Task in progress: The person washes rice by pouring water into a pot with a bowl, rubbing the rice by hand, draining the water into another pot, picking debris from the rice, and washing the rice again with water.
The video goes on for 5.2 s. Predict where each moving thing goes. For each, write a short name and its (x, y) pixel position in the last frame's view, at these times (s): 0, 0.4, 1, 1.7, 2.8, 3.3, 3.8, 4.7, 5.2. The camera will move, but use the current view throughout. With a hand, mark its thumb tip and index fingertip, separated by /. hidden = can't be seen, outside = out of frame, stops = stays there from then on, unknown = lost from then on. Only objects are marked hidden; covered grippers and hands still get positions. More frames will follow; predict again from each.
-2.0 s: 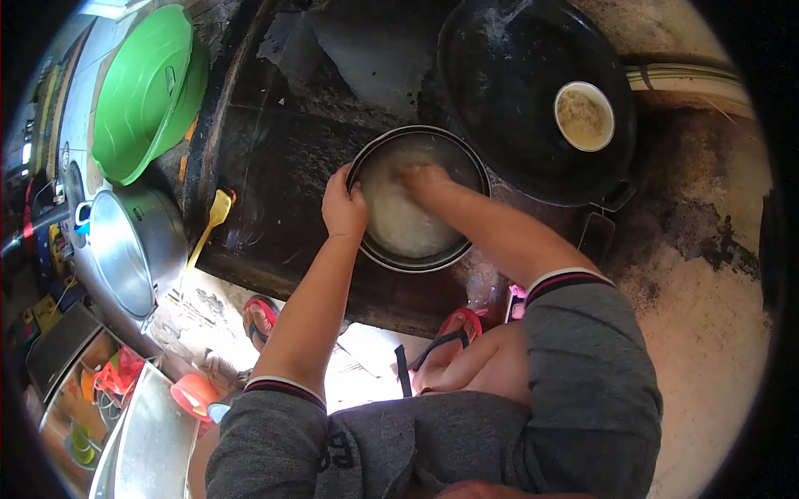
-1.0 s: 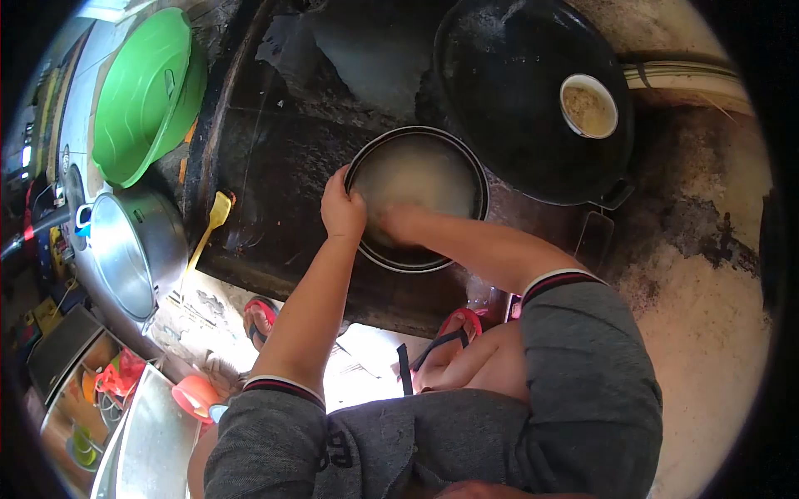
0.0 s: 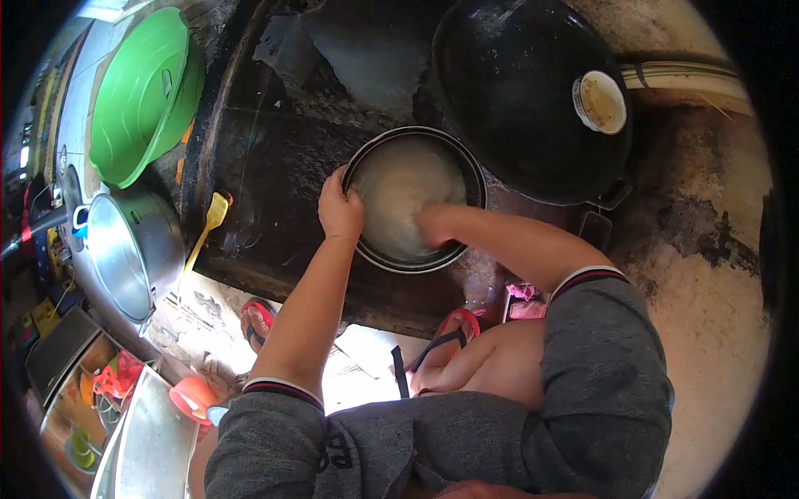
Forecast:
right hand: (435, 239)/(425, 227) (424, 199)/(413, 178) (410, 189)/(405, 175) (398, 237)/(395, 226) (397, 194)/(386, 182) (393, 230)/(381, 218) (401, 246)/(391, 233) (417, 195)/(398, 176) (379, 237)/(382, 236)

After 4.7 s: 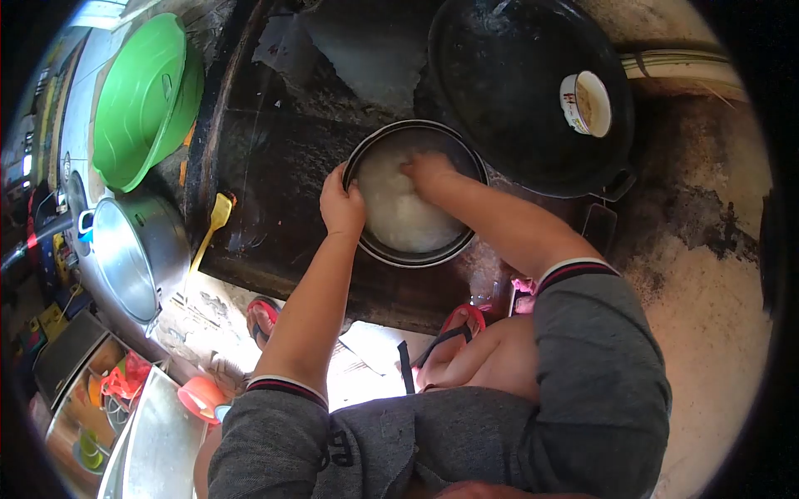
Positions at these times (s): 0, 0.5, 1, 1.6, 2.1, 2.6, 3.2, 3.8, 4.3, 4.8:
dark metal rice pot: (415, 193) (415, 194) (415, 193) (415, 194) (416, 194) (416, 195) (421, 217) (426, 235) (433, 237) (427, 235)
left hand: (352, 182)/(346, 162) (352, 181)/(345, 162) (352, 182)/(346, 162) (352, 181)/(345, 162) (357, 183)/(345, 163) (349, 201)/(343, 183) (354, 242)/(340, 206) (364, 266)/(348, 225) (375, 268)/(359, 224) (369, 271)/(352, 229)
right hand: (419, 190)/(400, 172) (381, 232)/(385, 232) (404, 197)/(390, 182) (384, 188)/(393, 183) (431, 219)/(410, 195) (480, 192)/(485, 169) (499, 193)/(487, 170) (507, 199)/(492, 176) (515, 196)/(495, 175) (510, 193)/(488, 170)

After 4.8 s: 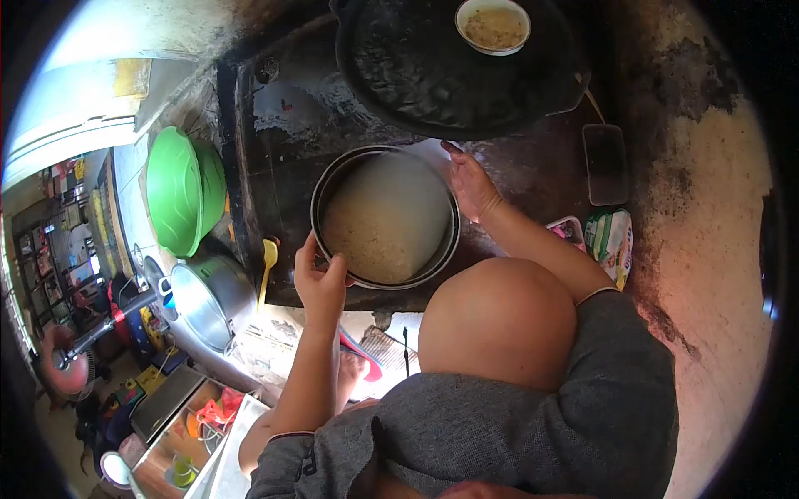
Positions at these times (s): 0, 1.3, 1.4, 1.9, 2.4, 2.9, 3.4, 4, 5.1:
right hand: (455, 153)/(439, 142) (442, 154)/(428, 150) (441, 155)/(430, 152) (439, 159)/(428, 152) (435, 157)/(421, 151) (434, 156)/(418, 156) (435, 158)/(420, 157) (432, 160)/(418, 159) (438, 161)/(427, 152)

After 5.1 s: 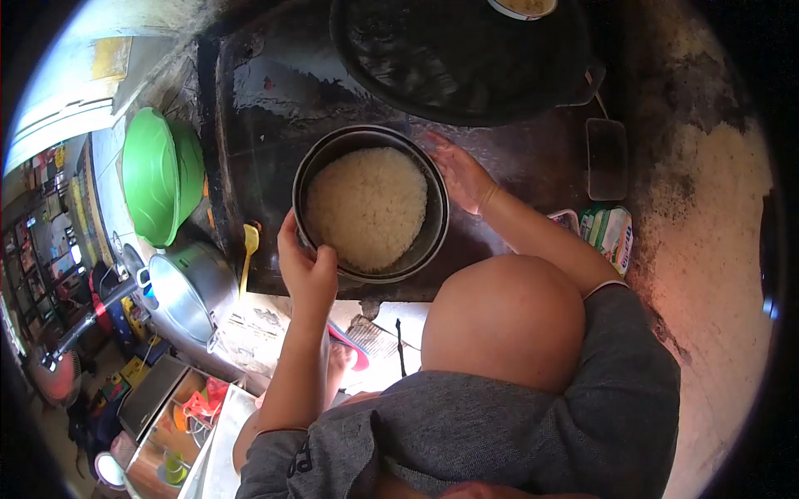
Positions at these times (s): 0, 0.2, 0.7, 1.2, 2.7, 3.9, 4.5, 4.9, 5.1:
dark metal rice pot: (371, 205) (380, 190) (390, 182) (396, 181) (374, 194) stops
left hand: (323, 244)/(298, 210) (328, 236)/(307, 205) (341, 225)/(320, 196) (358, 227)/(335, 195) (350, 224)/(346, 207) (352, 214)/(362, 208) (354, 213)/(362, 207) (325, 222)/(325, 219) (296, 223)/(301, 219)
right hand: (439, 147)/(424, 135) (441, 141)/(425, 126) (424, 195)/(417, 186) (433, 190)/(430, 187) (377, 190)/(358, 200) (375, 197)/(368, 192) (365, 212)/(353, 201) (403, 180)/(399, 178) (391, 188)/(382, 189)

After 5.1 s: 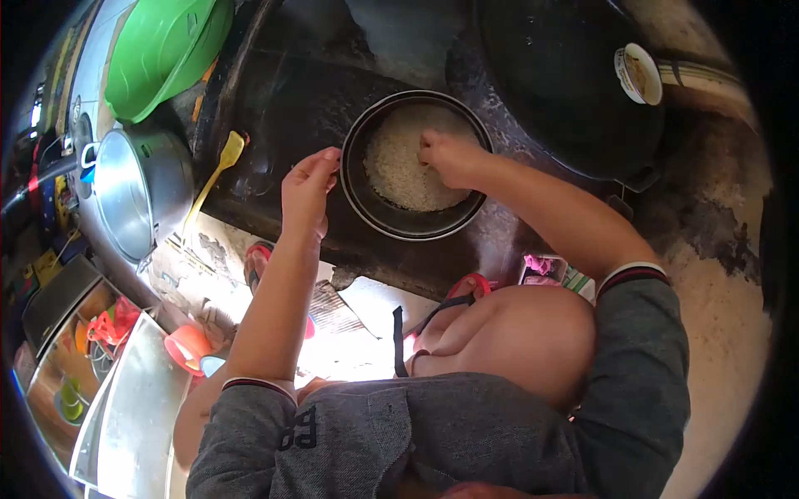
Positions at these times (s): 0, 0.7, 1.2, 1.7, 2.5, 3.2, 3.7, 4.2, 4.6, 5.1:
dark metal rice pot: (416, 165) (416, 165) (416, 165) (416, 165) (416, 165) (416, 165) (416, 165) (416, 165) (416, 165) (437, 152)
left hand: (331, 155)/(336, 153) (308, 157)/(309, 157) (313, 156)/(315, 149) (391, 174)/(395, 164) (388, 170)/(387, 163) (366, 160)/(376, 158) (291, 136)/(296, 134) (299, 169)/(285, 166) (354, 161)/(352, 155) (381, 171)/(385, 166)
right hand: (441, 167)/(429, 164) (425, 164)/(421, 159) (410, 162)/(408, 158) (420, 157)/(403, 155) (421, 172)/(396, 160) (440, 178)/(438, 170) (447, 138)/(441, 131) (446, 176)/(446, 165) (456, 170)/(449, 136) (641, 89)/(627, 94)

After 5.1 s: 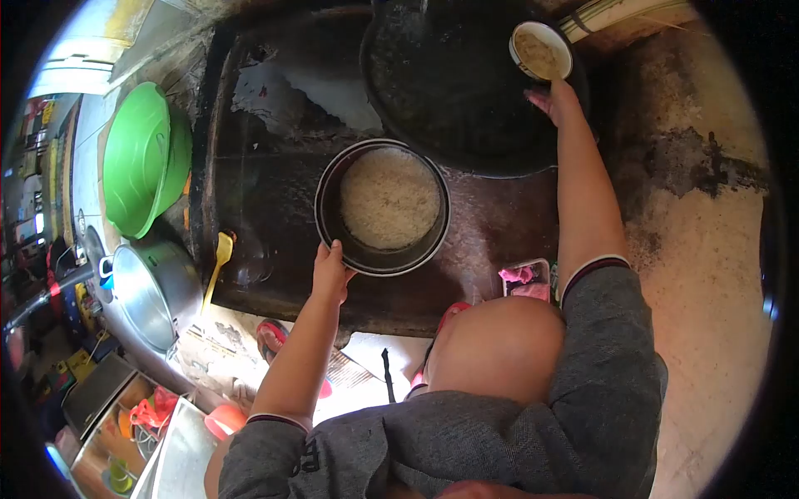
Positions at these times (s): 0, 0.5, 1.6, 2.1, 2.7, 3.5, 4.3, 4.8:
small white bowl: (541, 52) (464, 89) (445, 101) (447, 74) (398, 100) (459, 93) (483, 106) (483, 106)
left hand: (336, 240)/(340, 234) (376, 181)/(377, 170) (398, 160)/(400, 163) (394, 168)/(392, 162) (372, 154)/(371, 153) (325, 211)/(310, 195) (327, 210)/(318, 199) (327, 210)/(319, 200)
right hand: (547, 62)/(542, 74) (479, 115)/(475, 101) (459, 117)/(454, 108) (479, 75)/(476, 44) (417, 115)/(407, 102) (480, 99)/(493, 74) (368, 194)/(378, 182) (360, 222)/(369, 219)

